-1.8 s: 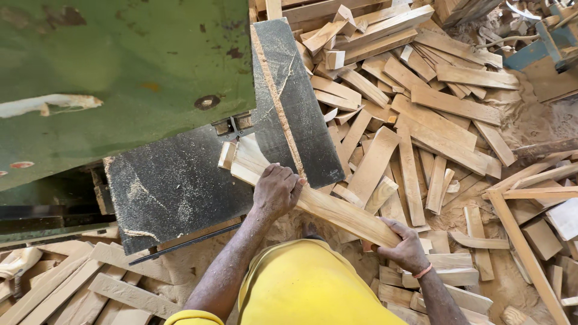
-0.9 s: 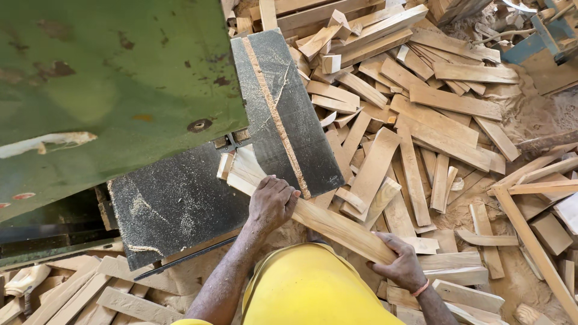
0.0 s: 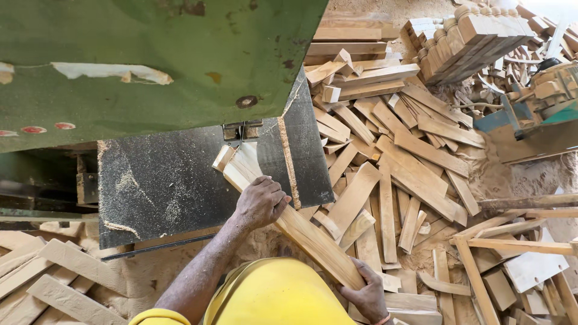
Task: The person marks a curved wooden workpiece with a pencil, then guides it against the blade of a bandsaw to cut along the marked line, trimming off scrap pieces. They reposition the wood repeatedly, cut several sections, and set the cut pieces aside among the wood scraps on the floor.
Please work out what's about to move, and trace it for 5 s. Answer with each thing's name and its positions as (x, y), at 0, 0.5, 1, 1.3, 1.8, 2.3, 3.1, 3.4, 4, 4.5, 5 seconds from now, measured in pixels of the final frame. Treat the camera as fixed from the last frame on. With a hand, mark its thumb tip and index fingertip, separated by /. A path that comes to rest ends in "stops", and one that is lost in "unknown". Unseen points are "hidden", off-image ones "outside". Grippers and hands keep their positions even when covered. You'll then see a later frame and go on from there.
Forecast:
long curved wooden workpiece: (294, 221) (290, 220) (289, 218) (288, 217) (286, 214) (284, 212) (283, 210) (282, 209) (278, 206) (275, 205) (271, 206)
left hand: (289, 197)/(279, 202) (287, 195)/(277, 198) (310, 222)/(295, 217) (309, 219)/(295, 214) (306, 214)/(294, 213) (304, 210)/(294, 209) (297, 206)/(290, 205) (296, 205)/(291, 201) (293, 204)/(288, 200) (290, 203)/(283, 202) (286, 203)/(280, 199)
right hand: (341, 286)/(347, 258) (337, 284)/(345, 256) (336, 282)/(341, 256) (335, 280)/(340, 253) (333, 277)/(338, 252) (331, 274)/(337, 248) (322, 274)/(331, 246) (319, 276)/(329, 245) (313, 278)/(321, 245) (305, 280)/(315, 246) (296, 280)/(309, 248)

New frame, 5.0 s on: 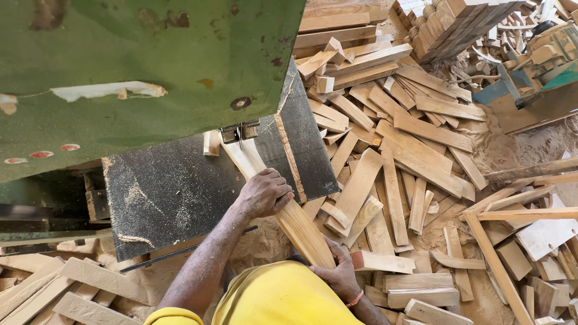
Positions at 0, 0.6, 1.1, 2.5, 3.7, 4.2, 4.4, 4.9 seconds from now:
long curved wooden workpiece: (278, 200) (276, 202) (274, 207) (285, 196) (283, 164) (277, 194) (275, 196) (274, 200)
left hand: (292, 195)/(286, 192) (311, 230)/(296, 218) (302, 229)/(291, 221) (327, 217)/(305, 209) (322, 179)/(306, 183) (321, 224)/(306, 219) (319, 229)/(301, 225) (316, 233)/(299, 229)
right hand: (311, 269)/(320, 237) (298, 271)/(310, 238) (289, 272)/(305, 242) (315, 252)/(320, 218) (308, 213)/(316, 182) (309, 268)/(318, 224) (306, 274)/(314, 230) (302, 279)/(309, 235)

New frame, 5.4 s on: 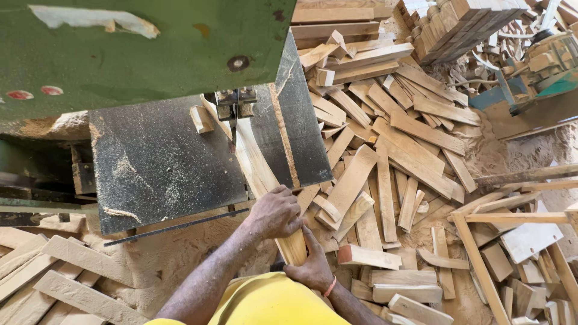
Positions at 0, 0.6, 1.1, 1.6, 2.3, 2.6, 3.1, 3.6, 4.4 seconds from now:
long curved wooden workpiece: (266, 185) (264, 184) (262, 186) (260, 183) (258, 180) (256, 180) (255, 175) (252, 172) (249, 169)
left hand: (304, 220)/(289, 216) (303, 222)/(290, 216) (302, 221)/(285, 218) (299, 220)/(282, 216) (296, 215)/(280, 213) (293, 215)/(281, 210) (288, 210)/(278, 207) (285, 208)/(274, 204) (283, 202)/(272, 198)
right hand: (288, 267)/(300, 221) (285, 268)/(296, 223) (282, 267)/(293, 223) (281, 264)/(292, 220) (277, 259)/(290, 215) (276, 258)/(288, 214) (270, 256)/(285, 212) (264, 252)/(280, 208) (260, 245)/(279, 204)

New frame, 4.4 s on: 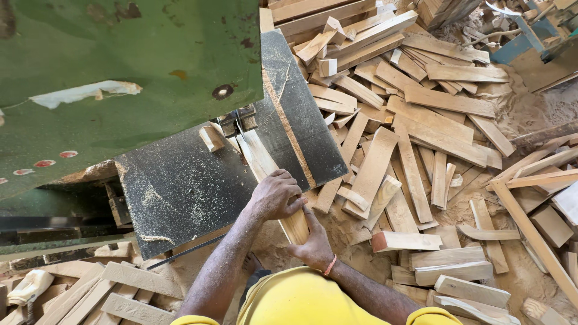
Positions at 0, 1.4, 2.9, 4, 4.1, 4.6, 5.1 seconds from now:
long curved wooden workpiece: (266, 173) (263, 166) (267, 174) (263, 167) (263, 166) (263, 164) (261, 162)
left hand: (305, 200)/(293, 198) (299, 190)/(287, 187) (238, 212)/(232, 213) (245, 212)/(236, 212) stops
right hand: (290, 246)/(302, 203) (282, 233)/(295, 191) (272, 231)/(297, 190) (274, 215)/(290, 180) (274, 214)/(290, 179) (270, 211)/(288, 175) (269, 206)/(285, 170)

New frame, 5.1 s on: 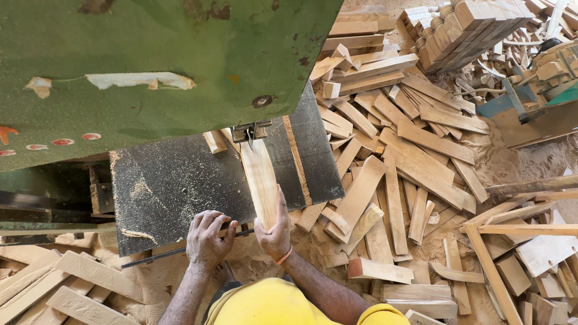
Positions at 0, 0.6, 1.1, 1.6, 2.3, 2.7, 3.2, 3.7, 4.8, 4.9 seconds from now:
long curved wooden workpiece: (259, 174) (258, 170) (257, 167) (256, 165) (254, 163) (254, 165) (252, 162) (252, 160) (250, 156) (250, 156)
right hand: (259, 220)/(282, 186) (257, 214)/(279, 180) (256, 208)/(278, 176) (255, 203)/(276, 170) (255, 195)/(274, 161) (255, 198)/(274, 164) (255, 191)/(270, 156) (255, 185)/(269, 150) (251, 173)/(266, 140) (250, 173)/(265, 141)

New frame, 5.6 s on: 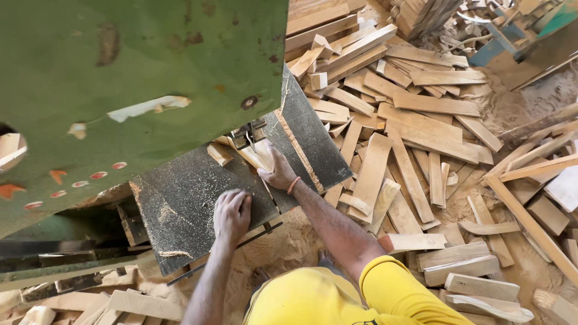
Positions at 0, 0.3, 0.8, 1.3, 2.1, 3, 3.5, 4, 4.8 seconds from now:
long curved wooden workpiece: (259, 153) (264, 152) (263, 154) (263, 157) (259, 157) (253, 159) (250, 155) (257, 122) (300, 137)
left hand: (248, 198)/(245, 194) (222, 150)/(218, 147) (231, 106)/(224, 104) (231, 109)/(225, 106) (222, 111)/(215, 107) (216, 119)/(208, 112) (211, 112)/(203, 104) (189, 170)/(175, 164) (220, 246)/(215, 244)
right hand: (260, 169)/(267, 139) (261, 168)/(270, 138) (261, 174)/(269, 146) (277, 169)/(275, 161) (270, 165)/(268, 158) (262, 162)/(260, 156) (256, 160)/(256, 156) (252, 123)/(249, 118) (321, 159)/(323, 143)

